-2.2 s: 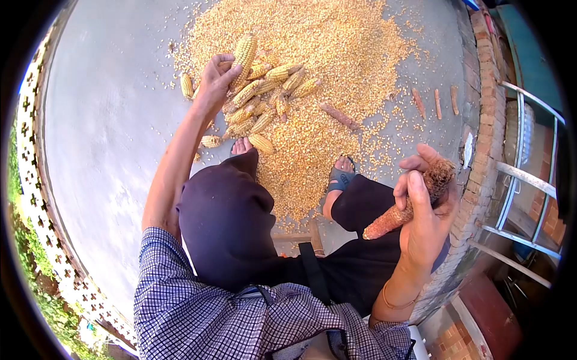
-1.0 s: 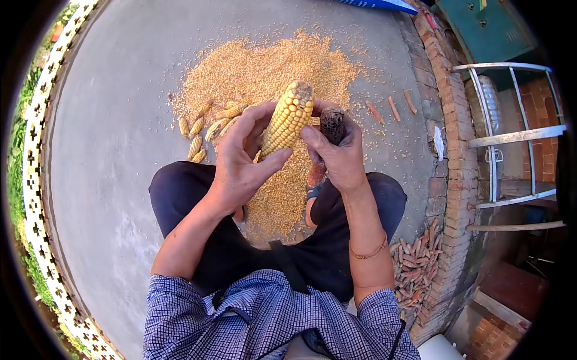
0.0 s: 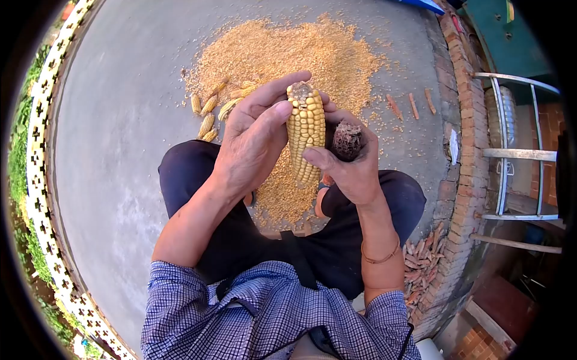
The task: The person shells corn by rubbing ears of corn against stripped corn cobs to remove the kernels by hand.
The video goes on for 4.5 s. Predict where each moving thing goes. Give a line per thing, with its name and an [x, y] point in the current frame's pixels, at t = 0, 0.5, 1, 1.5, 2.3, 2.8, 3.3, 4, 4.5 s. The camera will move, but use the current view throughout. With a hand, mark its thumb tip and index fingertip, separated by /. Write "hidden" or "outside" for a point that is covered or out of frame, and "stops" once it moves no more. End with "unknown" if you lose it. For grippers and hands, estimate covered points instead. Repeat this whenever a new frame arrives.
yellow ear of corn: [306, 130] [299, 130] [296, 128] [301, 125] [308, 129] [307, 132] [306, 132] [303, 134] [317, 138]
reddish stripped corn cob with dark end: [343, 147] [333, 160] [330, 160] [334, 160] [339, 159] [334, 163] [334, 164] [325, 169] [340, 167]
left hand: [288, 98]/[308, 76] [275, 89]/[303, 68] [277, 92]/[302, 63] [282, 92]/[305, 73] [284, 107]/[311, 84] [290, 105]/[314, 79] [293, 102]/[315, 81] [290, 97]/[321, 92] [305, 94]/[328, 82]
right hand: [303, 154]/[311, 116] [299, 163]/[298, 142] [290, 173]/[294, 141] [292, 170]/[300, 136] [301, 162]/[304, 144] [300, 168]/[301, 147] [294, 174]/[300, 138] [286, 175]/[292, 151] [307, 166]/[309, 149]

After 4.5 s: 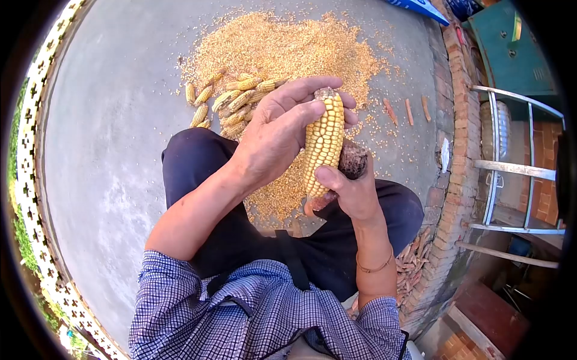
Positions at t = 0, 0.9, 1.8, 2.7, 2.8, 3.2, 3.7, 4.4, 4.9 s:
yellow ear of corn: [325, 139] [320, 131] [328, 131] [329, 126] [327, 124] [331, 123] [336, 126] [333, 131] [333, 120]
reddish stripped corn cob with dark end: [344, 171] [338, 170] [348, 166] [353, 164] [350, 165] [353, 165] [358, 164] stops
left hand: [318, 93]/[341, 83] [306, 94]/[335, 87] [312, 98]/[340, 78] [318, 94]/[338, 81] [314, 90]/[337, 81] [314, 90]/[343, 82] [317, 94]/[347, 80] [322, 92]/[346, 80] [320, 86]/[344, 76]
right hand: [312, 167]/[313, 149] [298, 166]/[310, 142] [315, 159]/[319, 138] [311, 160]/[325, 139] [311, 160]/[326, 139] [315, 156]/[330, 141] [320, 160]/[330, 143] [329, 161]/[327, 138] [318, 157]/[339, 130]

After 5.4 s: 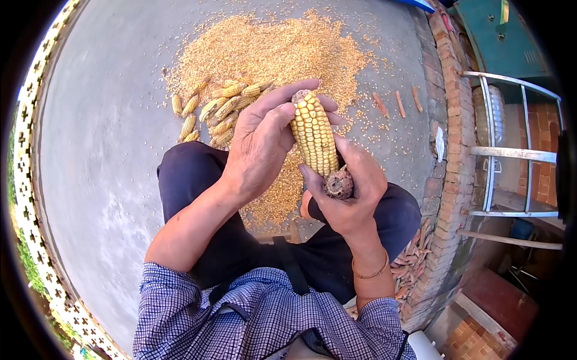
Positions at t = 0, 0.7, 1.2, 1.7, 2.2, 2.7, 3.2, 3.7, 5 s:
yellow ear of corn: [314, 132] [324, 137] [331, 137] [326, 141] [330, 138] [323, 144] [322, 141] [327, 138] [308, 124]
reddish stripped corn cob with dark end: [338, 185] [337, 192] [363, 178] [349, 181] [366, 174] [365, 174] [354, 180] [349, 179] [357, 176]
left hand: [293, 102]/[319, 85] [304, 111]/[330, 95] [310, 108]/[330, 95] [307, 116]/[326, 106] [305, 107]/[329, 98] [294, 105]/[323, 93] [297, 114]/[320, 100] [299, 102]/[327, 101] [270, 79]/[309, 79]
right hand: [310, 169]/[335, 139] [329, 175]/[350, 143] [330, 170]/[346, 143] [328, 173]/[346, 153] [328, 170]/[341, 145] [328, 171]/[333, 143] [325, 173]/[339, 148] [330, 171]/[351, 146] [313, 168]/[334, 142]

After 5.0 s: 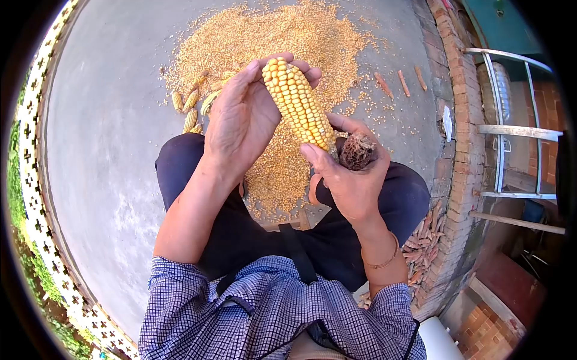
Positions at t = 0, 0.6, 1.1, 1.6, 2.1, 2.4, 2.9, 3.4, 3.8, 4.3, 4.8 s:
yellow ear of corn: [297, 103] [293, 97] [305, 122] [300, 113] [328, 100] [308, 134] [342, 95] [260, 92] [257, 110] [258, 99] [252, 89]
reddish stripped corn cob with dark end: [354, 154] [356, 161] [337, 177] [334, 167] [338, 159] [303, 186] [333, 175] [343, 137] [291, 103] [292, 90] [288, 89]
left hand: [251, 60]/[293, 56] [253, 57]/[284, 53] [279, 66]/[317, 64] [260, 61]/[302, 54] [237, 57]/[249, 46] [279, 51]/[283, 38] [475, 166]/[492, 108] [282, 117]/[262, 91] [265, 125]/[250, 87] [245, 128]/[239, 91] [264, 108]/[250, 95]
right hand: [307, 148]/[327, 120] [323, 147]/[328, 117] [312, 149]/[305, 137] [301, 156]/[299, 130] [320, 124]/[321, 127] [299, 151]/[302, 145] [329, 145]/[325, 131] [320, 101]/[323, 95] [251, 77]/[269, 74] [264, 51]/[264, 57] [256, 56]/[261, 52]

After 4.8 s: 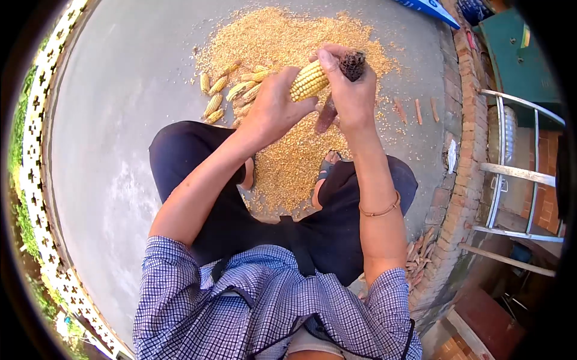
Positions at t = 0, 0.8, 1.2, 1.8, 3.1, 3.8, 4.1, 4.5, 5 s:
yellow ear of corn: [307, 82] [317, 82] [334, 82] hidden [350, 96] [344, 95] [338, 83] [344, 86] [345, 95]
reddish stripped corn cob with dark end: [340, 90] [330, 100] [366, 68] [373, 73] [381, 91] [375, 93] [370, 96] [372, 92] [376, 80]
left hand: [314, 100]/[302, 87] [302, 100]/[300, 86] [310, 105]/[311, 89] [329, 93]/[322, 84] [343, 115]/[349, 78] [341, 115]/[342, 87] [344, 109]/[339, 82] [343, 110]/[344, 83] [345, 120]/[344, 92]
right hand: [323, 55]/[323, 54] [321, 61]/[322, 60] [341, 56]/[341, 59] [356, 59]/[343, 58] [370, 61]/[367, 66] [369, 57]/[364, 67] [363, 59]/[357, 56] [367, 53]/[361, 61] [362, 55]/[359, 64]

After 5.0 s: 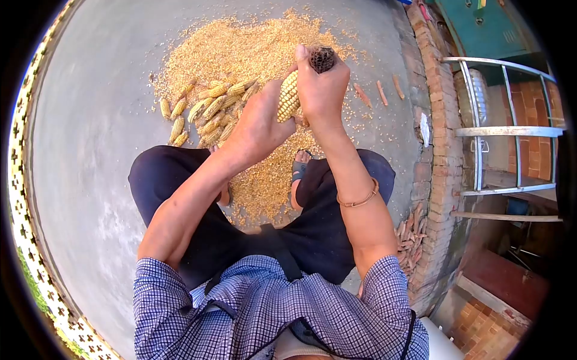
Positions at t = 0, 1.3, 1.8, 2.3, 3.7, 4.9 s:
reddish stripped corn cob with dark end: [318, 72] [325, 77] [328, 83] [313, 96] [325, 97] [322, 83]
left hand: [293, 121]/[288, 92] [298, 116]/[290, 89] [292, 93]/[309, 96] [298, 106]/[291, 75] [276, 77]/[299, 92] [302, 120]/[290, 93]
right hand: [298, 50]/[298, 60] [303, 49]/[298, 63] [310, 52]/[304, 60] [296, 61]/[299, 62] [306, 66]/[298, 58] [299, 66]/[302, 78]

